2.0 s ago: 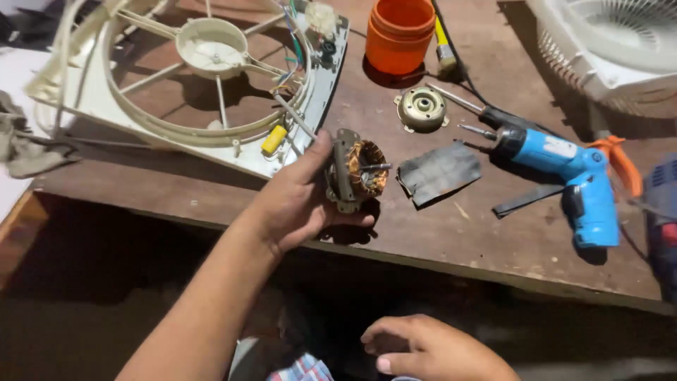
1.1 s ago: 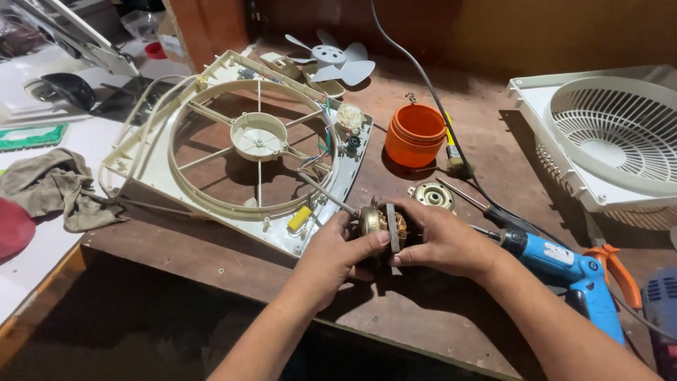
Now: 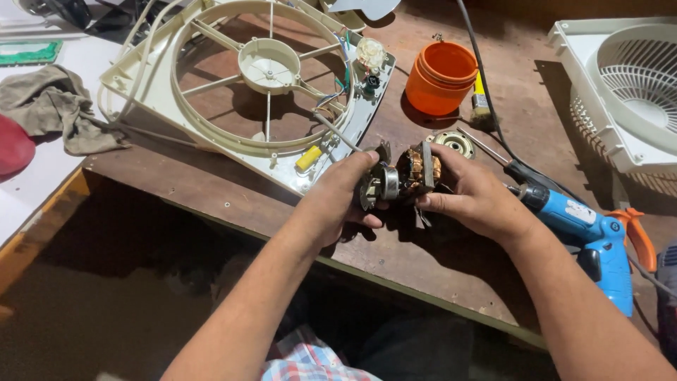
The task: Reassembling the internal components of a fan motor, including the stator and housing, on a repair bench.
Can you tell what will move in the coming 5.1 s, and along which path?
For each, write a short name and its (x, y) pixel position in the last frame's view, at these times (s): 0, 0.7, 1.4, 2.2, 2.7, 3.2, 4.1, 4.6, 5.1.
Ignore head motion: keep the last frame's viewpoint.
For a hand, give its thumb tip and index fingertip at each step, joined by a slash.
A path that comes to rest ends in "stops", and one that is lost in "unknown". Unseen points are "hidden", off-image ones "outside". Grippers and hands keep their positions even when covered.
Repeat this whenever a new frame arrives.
rotor with steel shaft: (388, 183) (387, 178) (390, 182) (409, 170) (388, 172) (382, 172) (374, 174) (373, 173) (375, 180)
left hand: (379, 156)/(382, 166) (376, 155)/(379, 162) (375, 154)/(378, 165) (366, 153)/(388, 162) (368, 149)/(383, 158) (362, 145)/(384, 156) (357, 149)/(384, 162) (355, 149)/(382, 162) (361, 168)/(381, 161)
right hand: (420, 204)/(415, 147) (413, 202)/(417, 128) (388, 202)/(392, 161) (403, 192)/(410, 146) (385, 193)/(388, 150) (376, 191)/(379, 149) (442, 200)/(455, 127) (424, 208)/(418, 145) (412, 198)/(417, 128)

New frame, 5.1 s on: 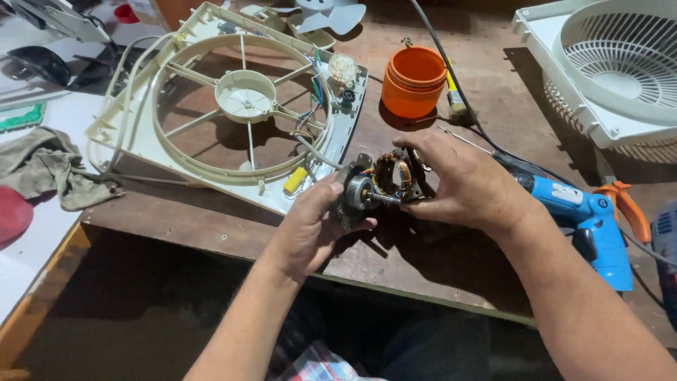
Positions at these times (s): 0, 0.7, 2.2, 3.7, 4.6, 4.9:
stator with copper windings: (404, 176) (397, 179) (372, 185) (363, 190) (375, 195) (373, 199)
rotor with steel shaft: (360, 193) (358, 191) (355, 186) (387, 191) (398, 207) (398, 211)
rear metal motor housing: (348, 195) (347, 192) (348, 190) (351, 193) (362, 195) (361, 196)
left hand: (343, 183)/(363, 173) (338, 171)/(361, 162) (339, 164)/(369, 170) (343, 172)/(374, 158) (395, 223)/(385, 192) (393, 229)/(384, 193)
right hand: (399, 204)/(393, 136) (390, 211)/(389, 141) (381, 208)/(370, 144) (365, 223)/(365, 152) (364, 155)/(363, 155) (350, 165)/(351, 165)

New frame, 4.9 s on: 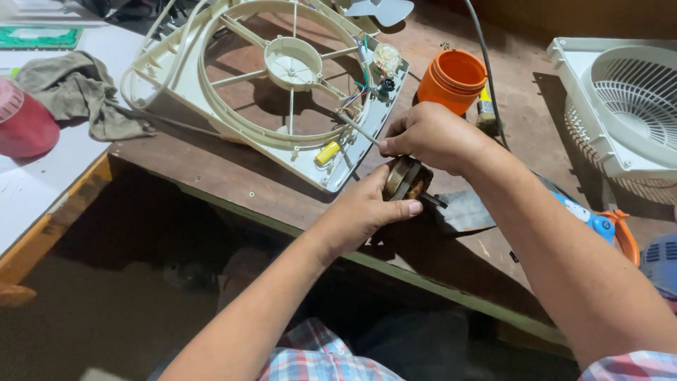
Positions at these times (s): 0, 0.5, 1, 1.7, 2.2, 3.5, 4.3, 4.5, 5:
stator with copper windings: (411, 181) (397, 169) (388, 170) (391, 169) (383, 167) stops
rotor with steel shaft: (429, 198) (407, 175) (395, 169) (396, 166) (389, 163) hidden (417, 174) (413, 177) (413, 181)
rear metal motor housing: (397, 178) (378, 166) (369, 165) (377, 186) (368, 173) hidden hidden hidden hidden
front metal motor end cap: (462, 147) (462, 147) (458, 149) (452, 141) (410, 161) (389, 165) (387, 172) (389, 173) (388, 177)
left hand: (425, 212)/(417, 180) (403, 184)/(404, 163) (389, 164)/(387, 161) (379, 156)/(393, 157) (345, 136)/(397, 145) (365, 143)/(395, 144) (372, 152)/(394, 158) (373, 156)/(391, 162) (372, 156)/(385, 163)
right hand: (385, 149)/(384, 150) (502, 112)/(499, 103) (459, 175)/(457, 124) (452, 174)/(459, 99) (420, 191)/(406, 124) (390, 184)/(399, 130) (375, 195)/(409, 139) (369, 195)/(409, 146) (378, 206)/(408, 135)

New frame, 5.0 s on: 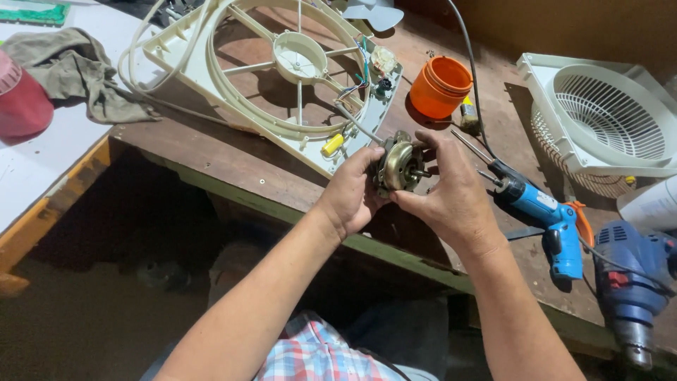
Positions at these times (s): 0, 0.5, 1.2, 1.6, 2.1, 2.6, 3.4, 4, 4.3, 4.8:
rotor with steel shaft: (419, 173) (401, 169) (399, 167) (400, 167) (400, 169) (403, 169) (404, 166) (403, 165) hidden hidden
rear metal motor housing: hidden hidden (375, 166) (378, 172) (380, 179) (383, 186) (382, 182) (382, 182) (381, 182) hidden
front metal motor end cap: (403, 167) (427, 172) (458, 184) (459, 184) (458, 185) (439, 174) (425, 171) (424, 171) (419, 170) (412, 170)
right hand: (390, 195)/(420, 130) (409, 198)/(444, 140) (439, 219)/(473, 147) (436, 220)/(473, 151) (430, 214)/(472, 155) (419, 201)/(439, 134) (420, 194)/(432, 138) (421, 195)/(428, 136) (420, 197)/(422, 133) (417, 198)/(417, 135)

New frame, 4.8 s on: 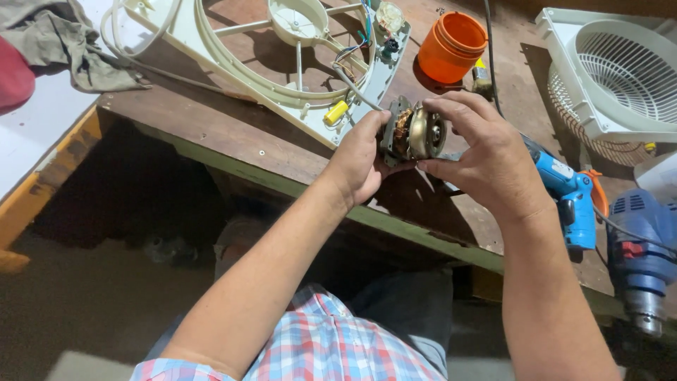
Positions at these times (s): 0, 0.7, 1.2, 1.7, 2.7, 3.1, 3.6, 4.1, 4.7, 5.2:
front metal motor end cap: (425, 131) (412, 131) (475, 136) (453, 155) (453, 155) (453, 155) hidden hidden (454, 152) (497, 116)
small metal washer: hidden hidden (388, 192) (403, 171) (436, 125) (433, 127) hidden hidden hidden hidden
right hand: (425, 167)/(427, 98) (414, 160)/(418, 97) (467, 163)/(477, 114) (391, 215)/(394, 186) (442, 121)/(438, 121) (440, 124)/(438, 118) (415, 133)/(419, 116) (415, 133)/(417, 117) (453, 172)/(455, 134) (532, 109)/(505, 101)

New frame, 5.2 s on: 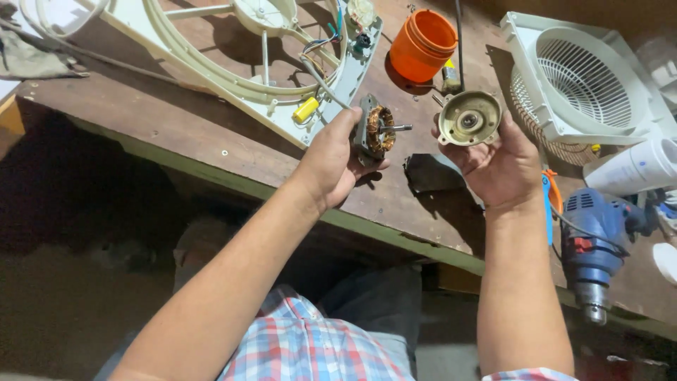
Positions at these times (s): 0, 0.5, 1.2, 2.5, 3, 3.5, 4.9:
rotor with steel shaft: (385, 129) (391, 130) (389, 130) (367, 132) stops
front metal motor end cap: (470, 120) (430, 128) (419, 128) (430, 149) stops
red plastic jar: outside outside outside outside outside (92, 211) (284, 334)
pink jar lid: hidden hidden hidden outside outside (137, 194) (381, 372)
left hand: (360, 107)/(375, 114) (371, 105)/(377, 108) (372, 101)/(374, 101) (331, 188)/(320, 167) outside (115, 256)/(50, 171) (277, 326)/(296, 290)
right hand: (502, 113)/(475, 103) (453, 134)/(442, 98) (429, 142)/(436, 87) (357, 162)/(382, 106) unknown

